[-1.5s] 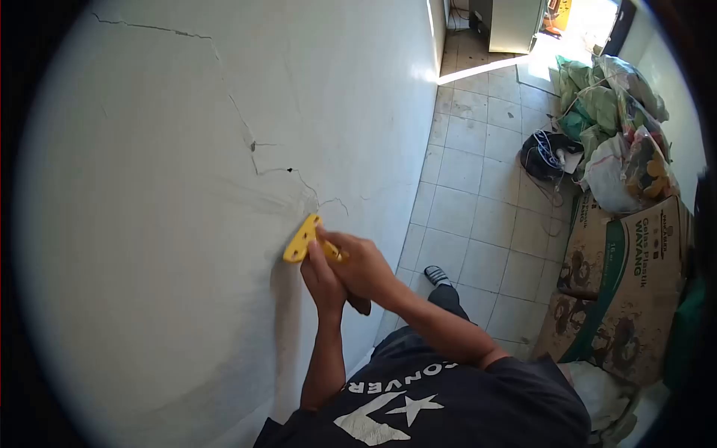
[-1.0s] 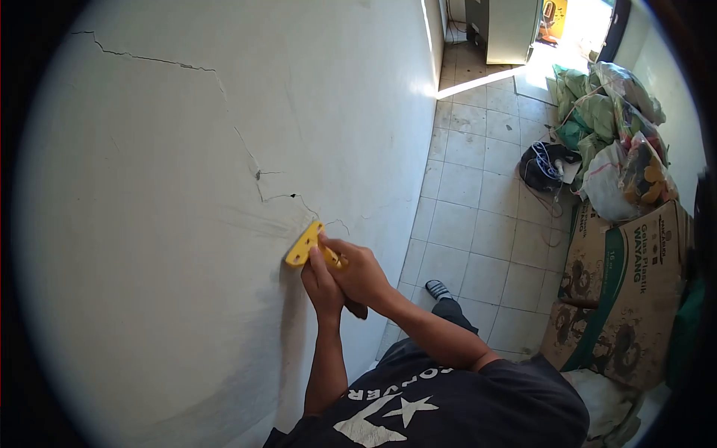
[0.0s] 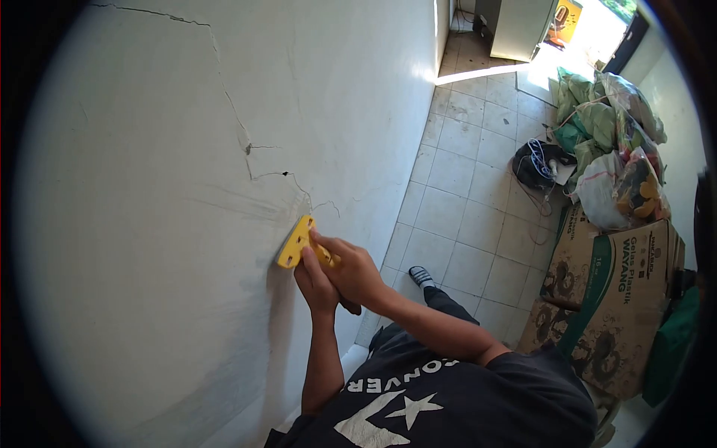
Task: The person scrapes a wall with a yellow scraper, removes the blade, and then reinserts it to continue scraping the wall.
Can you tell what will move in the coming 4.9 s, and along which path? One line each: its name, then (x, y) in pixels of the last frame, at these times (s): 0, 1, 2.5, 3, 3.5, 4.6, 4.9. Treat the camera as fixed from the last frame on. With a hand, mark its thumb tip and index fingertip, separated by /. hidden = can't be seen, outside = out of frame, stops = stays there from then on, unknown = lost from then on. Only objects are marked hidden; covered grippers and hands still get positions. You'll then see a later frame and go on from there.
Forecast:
yellow scraper: (305, 242) (301, 233) (304, 227) (307, 236) (311, 233) (396, 252) (345, 298)
rusty brown putty knife: (352, 307) (351, 300) (359, 293) (365, 295) (370, 286) (369, 353) (347, 369)
left hand: (306, 248)/(318, 232) (302, 240)/(315, 227) (305, 233)/(316, 220) (308, 240)/(314, 223) (312, 237)/(320, 221) (346, 315)/(363, 315) (331, 328)/(341, 322)
right hand: (315, 260)/(315, 235) (315, 251)/(313, 227) (317, 246)/(314, 218) (320, 252)/(316, 224) (325, 247)/(317, 221) (404, 262)/(401, 245) (353, 309)/(348, 286)

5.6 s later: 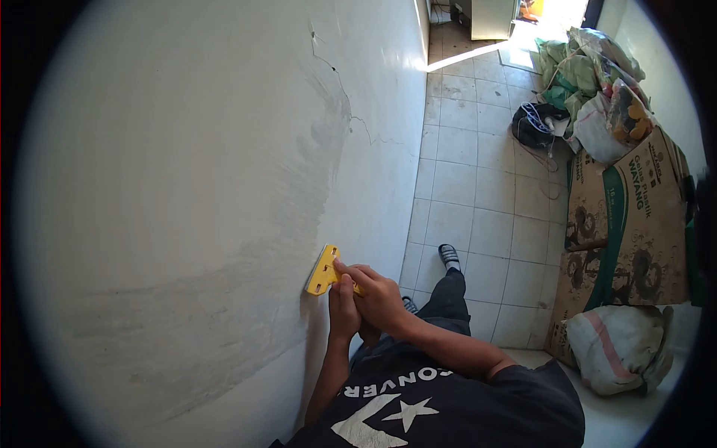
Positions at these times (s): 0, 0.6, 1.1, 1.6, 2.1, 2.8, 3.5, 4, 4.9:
yellow scraper: (329, 271) (339, 229) (353, 178) (327, 273) (333, 249) (349, 209) (331, 263) (347, 197) (339, 264)
rusty brown putty knife: (370, 335) (380, 285) (385, 240) hidden hidden (396, 267) hidden hidden hidden
left hand: (344, 275)/(361, 270) (348, 232)/(365, 232) (361, 173)/(369, 177) (343, 278)/(353, 269) (347, 256)/(351, 246) (359, 209)/(374, 213) (346, 271)/(358, 269) (358, 199)/(363, 197) (356, 267)/(369, 265)
right hand: (343, 287)/(340, 263) (351, 243)/(346, 216) (364, 192)/(363, 175) (337, 287)/(335, 262) (339, 259)/(338, 233) (359, 219)/(360, 199) (338, 276)/(337, 250) (353, 208)/(353, 187) (352, 276)/(347, 251)

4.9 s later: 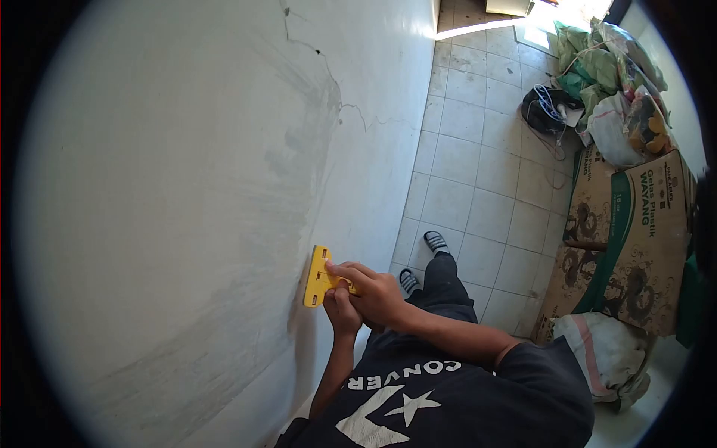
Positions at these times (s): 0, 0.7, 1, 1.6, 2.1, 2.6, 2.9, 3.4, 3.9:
yellow scraper: (323, 277) (329, 155) (332, 146) (318, 223) (313, 224) (318, 199) (320, 192) (318, 192) (297, 243)
rusty brown putty knife: hidden (379, 229) (383, 222) (368, 295) (368, 298) (375, 275) (376, 271) (370, 269) hidden
left hand: (341, 281)/(356, 275) (343, 157)/(358, 160) (346, 148)/(363, 151) (329, 232)/(343, 224) (322, 228)/(334, 211) (331, 204)/(349, 204) (333, 201)/(349, 206) (329, 201)/(343, 191) (311, 250)/(328, 236)
right hand: (335, 292)/(330, 267) (340, 168)/(339, 145) (341, 161)/(348, 141) (332, 239)/(331, 218) (328, 239)/(326, 215) (330, 217)/(332, 194) (332, 209)/(335, 187) (332, 207)/(334, 186) (316, 265)/(309, 229)

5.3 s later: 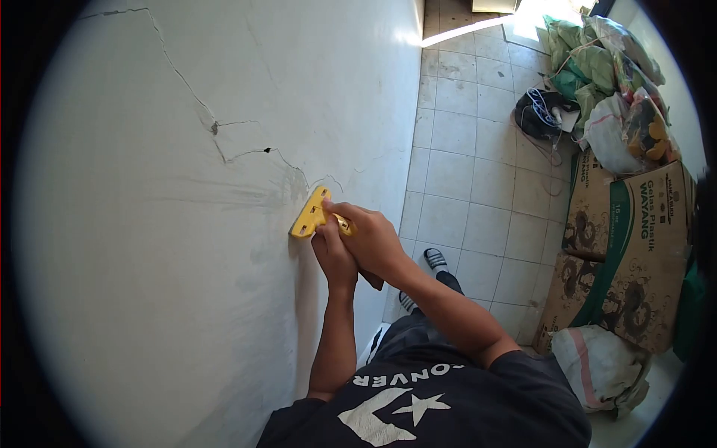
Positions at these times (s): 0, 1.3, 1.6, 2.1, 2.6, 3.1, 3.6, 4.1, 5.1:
yellow scraper: (318, 213) (306, 221) (308, 232) (308, 231) (307, 240) (303, 253) (303, 231) (302, 237) (288, 235)
rusty brown putty knife: (373, 280) (365, 296) (368, 301) (370, 299) (376, 303) (373, 315) (373, 298) (374, 304) (357, 311)
left hand: (330, 220)/(341, 210) (314, 233)/(325, 223) (316, 244)/(329, 232) (320, 241)/(332, 232) (319, 245)/(337, 240) (310, 253)/(334, 255) (312, 235)/(321, 218) (316, 247)/(329, 234) (299, 244)/(319, 233)
right hand: (330, 227)/(331, 209) (322, 237)/(318, 214) (326, 249)/(321, 226) (326, 245)/(319, 220) (325, 254)/(318, 231) (323, 267)/(315, 245) (325, 245)/(316, 222) (321, 255)/(311, 229) (308, 259)/(302, 232)

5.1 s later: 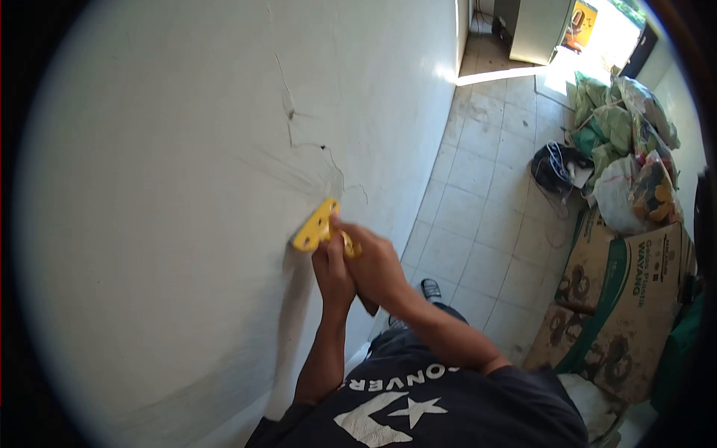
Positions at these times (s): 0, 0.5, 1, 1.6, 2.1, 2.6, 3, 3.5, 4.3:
yellow scraper: (323, 226) (324, 236) (329, 217) (333, 207) (333, 201) (334, 205) (328, 226) (331, 196) (331, 212)
rusty brown putty knife: (370, 306) (372, 312) (379, 297) (381, 287) (378, 281) (387, 281) (379, 297) (385, 277) (387, 285)
left hand: (332, 235)/(348, 231) (331, 237)/(351, 235) (338, 226)/(358, 225) (343, 214)/(359, 210) (342, 203)/(362, 203) (341, 212)/(365, 218) (337, 228)/(358, 227) (334, 211)/(357, 217) (337, 215)/(356, 213)
right hand: (337, 250)/(336, 226) (340, 254)/(335, 229) (346, 237)/(344, 213) (348, 224)/(346, 202) (348, 216)/(346, 193) (353, 220)/(348, 197) (344, 245)/(339, 217) (351, 224)/(345, 198) (348, 230)/(342, 203)

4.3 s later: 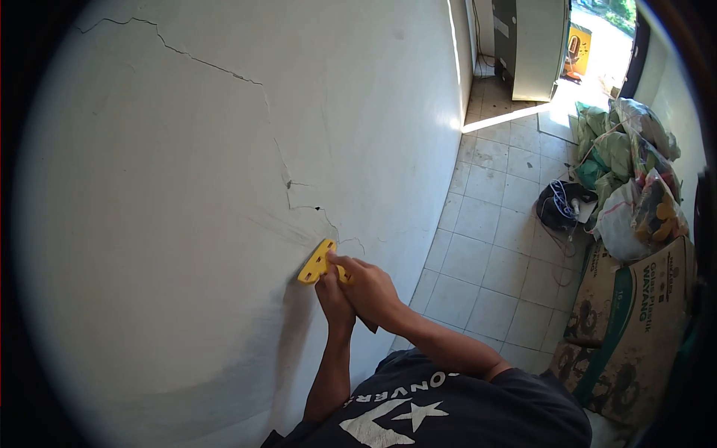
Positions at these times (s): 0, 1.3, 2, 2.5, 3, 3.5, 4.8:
yellow scraper: (324, 262) (333, 269) (331, 270) (332, 254) (335, 262) (334, 260) (336, 279)
rusty brown putty knife: (370, 324) (370, 329) (360, 334) (363, 322) (366, 324) (365, 324) (365, 339)
left hand: (328, 265)/(346, 263) (336, 274)/(353, 278) (339, 274)/(349, 271) (340, 263)/(351, 260) (342, 265)/(354, 262) (343, 264)/(354, 258) (340, 280)/(352, 280)
right hand: (336, 277)/(332, 255) (343, 281)/(343, 263) (339, 281)/(344, 268) (342, 269)/(345, 253) (342, 275)/(343, 260) (342, 270)/(344, 255) (343, 289)/(347, 273)

